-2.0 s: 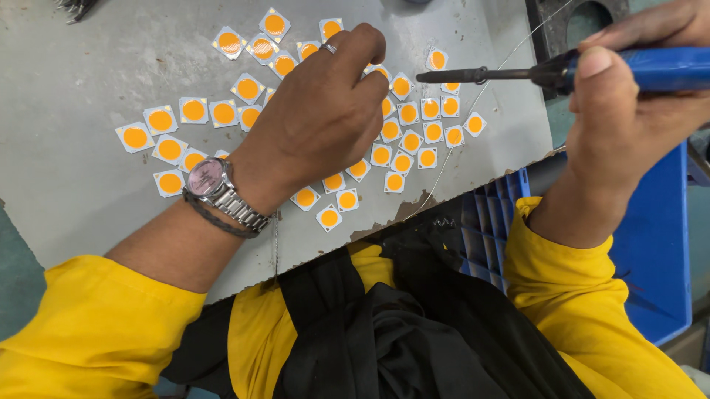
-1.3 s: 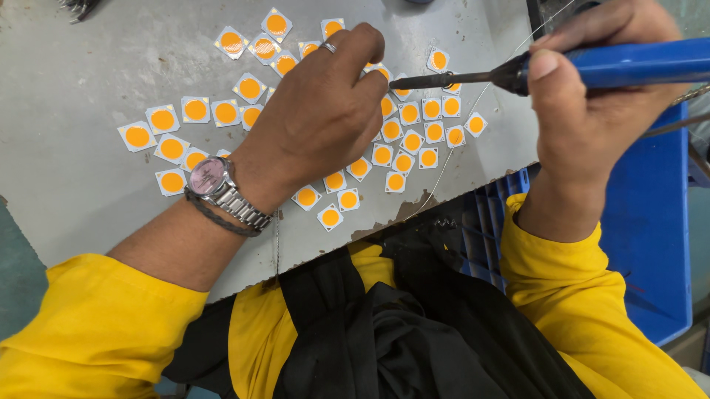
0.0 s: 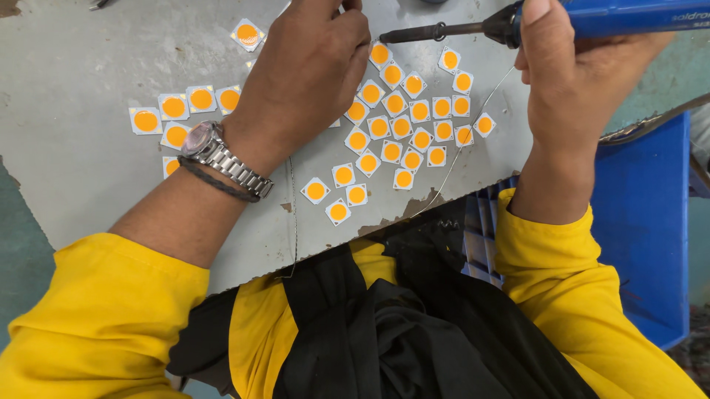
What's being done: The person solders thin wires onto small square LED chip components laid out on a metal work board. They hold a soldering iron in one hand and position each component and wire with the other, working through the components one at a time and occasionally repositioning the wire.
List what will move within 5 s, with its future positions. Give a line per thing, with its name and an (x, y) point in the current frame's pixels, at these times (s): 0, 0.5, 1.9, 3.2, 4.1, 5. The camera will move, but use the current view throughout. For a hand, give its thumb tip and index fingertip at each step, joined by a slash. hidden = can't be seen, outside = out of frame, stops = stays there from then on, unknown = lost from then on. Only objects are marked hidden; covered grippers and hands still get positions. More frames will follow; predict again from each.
blue soldering iron: (516, 24) (509, 27) (512, 59) (540, 86) (549, 101) (556, 84)
left hand: (355, 48)/(354, 45) (355, 51)/(353, 48) (354, 68)/(347, 66) (366, 88)/(360, 83) (368, 47)/(355, 51) (373, 75)/(364, 71)
right hand: (540, 36)/outside (533, 38)/(599, 2) (532, 36)/(549, 41) (562, 68)/(576, 71) (563, 87)/(583, 81) (575, 67)/(594, 63)

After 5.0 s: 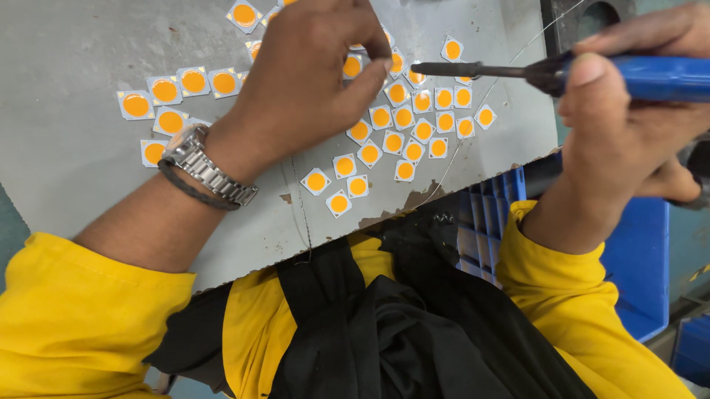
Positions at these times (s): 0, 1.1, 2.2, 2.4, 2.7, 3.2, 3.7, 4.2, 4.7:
blue soldering iron: (562, 75) (551, 101) (560, 130) (558, 130) (581, 133) (575, 144) (570, 143) (594, 158) (584, 159)
short thin solder wire: (300, 194) (306, 207) (307, 216) (305, 216) (311, 216) (312, 224) (311, 225) (318, 228) (318, 228)
left hand: (379, 63)/(370, 59) (393, 95)/(380, 93) (398, 126)/(387, 117) (397, 126)/(386, 117) (405, 110)/(390, 107) (401, 131)/(402, 127) (400, 129)/(402, 125) (416, 146)/(415, 138) (422, 142)/(418, 135)
right hand: (584, 58)/(601, 55) (580, 84)/(596, 85) (581, 118)/(605, 112) (579, 117)/(600, 117) (616, 121)/(637, 118) (605, 131)/(617, 135) (599, 132)/(616, 133) (628, 150)/(632, 149) (615, 150)/(621, 147)

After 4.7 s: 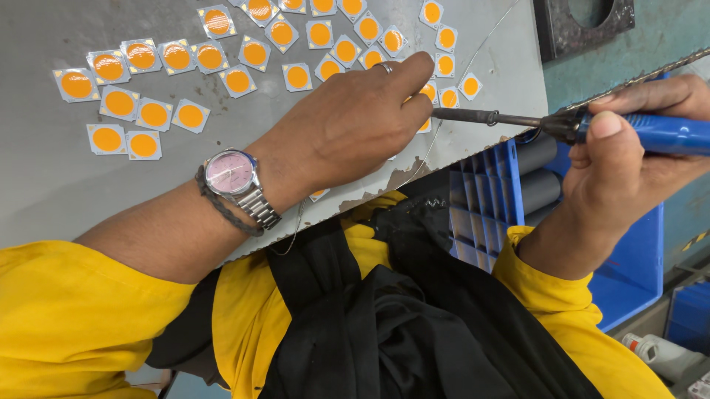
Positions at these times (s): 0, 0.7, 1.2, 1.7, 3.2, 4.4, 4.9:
blue soldering iron: (577, 126) (581, 137) (565, 140) (584, 130) (544, 123) (570, 126) (567, 143)
short thin solder wire: (300, 215) (300, 218) (301, 219) (297, 202) (302, 204) (319, 202) (323, 220)
left hand: (405, 118)/(400, 111) (392, 142)/(383, 133) (390, 135)/(385, 126) (386, 106)/(372, 99) (381, 118)/(369, 104) (388, 115)/(382, 117) (390, 139)/(380, 135)
right hand: (610, 113)/(616, 112) (613, 133)/(635, 123) (591, 131)/(607, 128) (622, 118)/(633, 110) (570, 113)/(579, 112) (604, 117)/(614, 113) (600, 134)/(620, 124)

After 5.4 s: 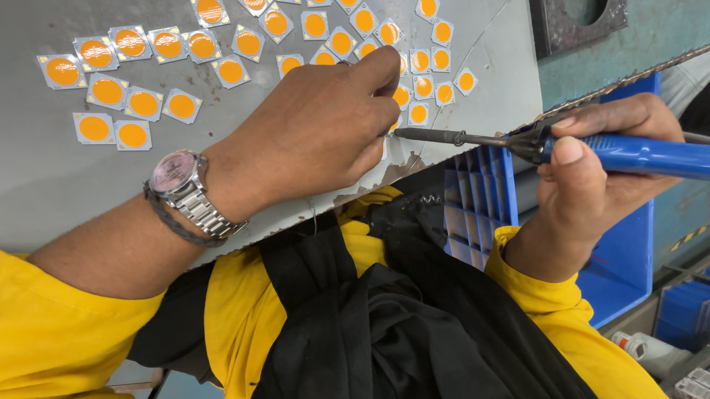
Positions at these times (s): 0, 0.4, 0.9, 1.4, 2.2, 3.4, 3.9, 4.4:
blue soldering iron: (544, 146) (536, 146) (556, 144) (534, 152) (613, 139) (430, 138) hidden hidden
short thin solder wire: (313, 209) (312, 207) (314, 207) (315, 207) hidden (245, 238) (235, 198) (255, 198)
left hand: (375, 130)/(371, 126) (374, 132)/(368, 126) (368, 135)/(365, 129) (367, 139)/(362, 132) (416, 162)/(400, 150) (237, 244)/(240, 239) (219, 211)/(209, 210) (243, 207)/(236, 206)
right hand: (568, 139)/(579, 129) (558, 138)/(568, 134) (587, 134)/(617, 122) (555, 145)/(575, 129) (643, 167)/(670, 124) (405, 176)/(441, 142) outside outside

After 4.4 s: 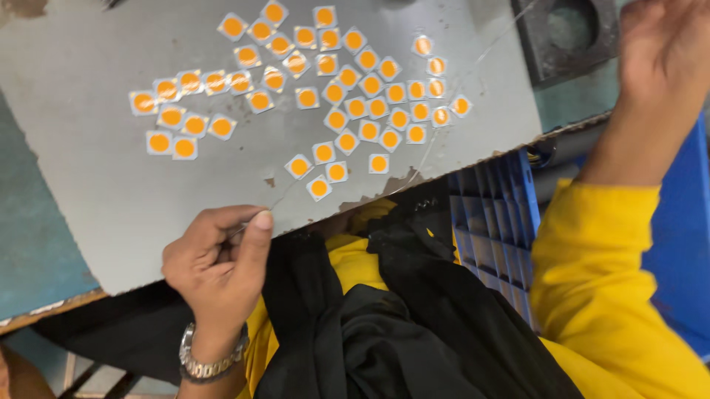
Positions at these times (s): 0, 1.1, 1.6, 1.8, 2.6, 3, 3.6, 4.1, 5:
short thin solder wire: (273, 207) (291, 191) hidden hidden hidden hidden outside (219, 332) (301, 185)
left hand: (262, 214)/(256, 214) (278, 199)/(277, 201) (322, 310)/(323, 308) (280, 247)/(280, 249) (254, 191)/(242, 185) (309, 231)/(300, 217) outside/(159, 380) (78, 364)/(29, 367) (296, 193)/(288, 190)
right hand: outside outside outside (419, 239)/(409, 243) (368, 153)/(370, 146) (358, 152)/(360, 143) (344, 173)/(344, 161) (364, 186)/(362, 173) (626, 113)/(630, 94)

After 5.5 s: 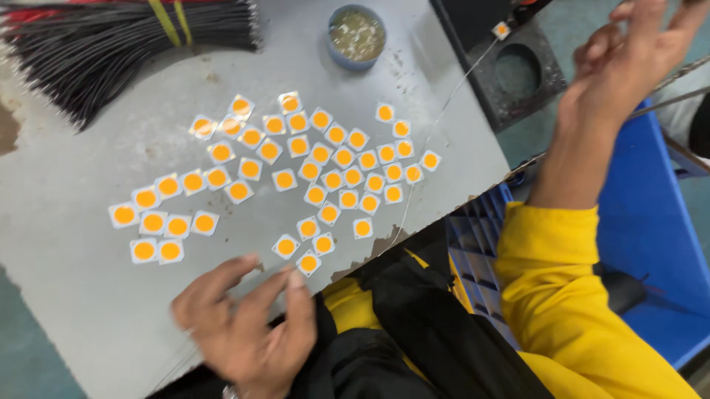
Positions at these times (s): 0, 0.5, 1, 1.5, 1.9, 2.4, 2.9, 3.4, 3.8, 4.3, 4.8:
blue soldering iron: hidden hidden (551, 147) (478, 150) (475, 154) (512, 160) (505, 162) (524, 193) (511, 198) (486, 165) (470, 164)
short thin solder wire: (291, 269) (334, 260) (241, 319) (241, 321) (243, 319) (247, 318) (354, 233) (359, 262) (358, 258) (334, 231) (335, 221)
left hand: (293, 279)/(283, 275) (325, 268)/(318, 265) (337, 247)/(331, 243) (336, 244)/(330, 239) (338, 244)/(331, 238) (347, 251)/(339, 245) (348, 248)/(340, 244) (351, 273)/(341, 273) (351, 270)/(341, 270) (330, 245)/(321, 233) (334, 240)/(326, 231)
right hand: outside (690, 122)/(664, 113) (578, 133)/(603, 116) (479, 134)/(502, 131) (475, 137)/(503, 133) (519, 142)/(575, 121) (510, 146)/(573, 118) (529, 177)/(581, 149) (509, 182)/(570, 156) (497, 152)/(522, 137) (474, 156)/(497, 141)

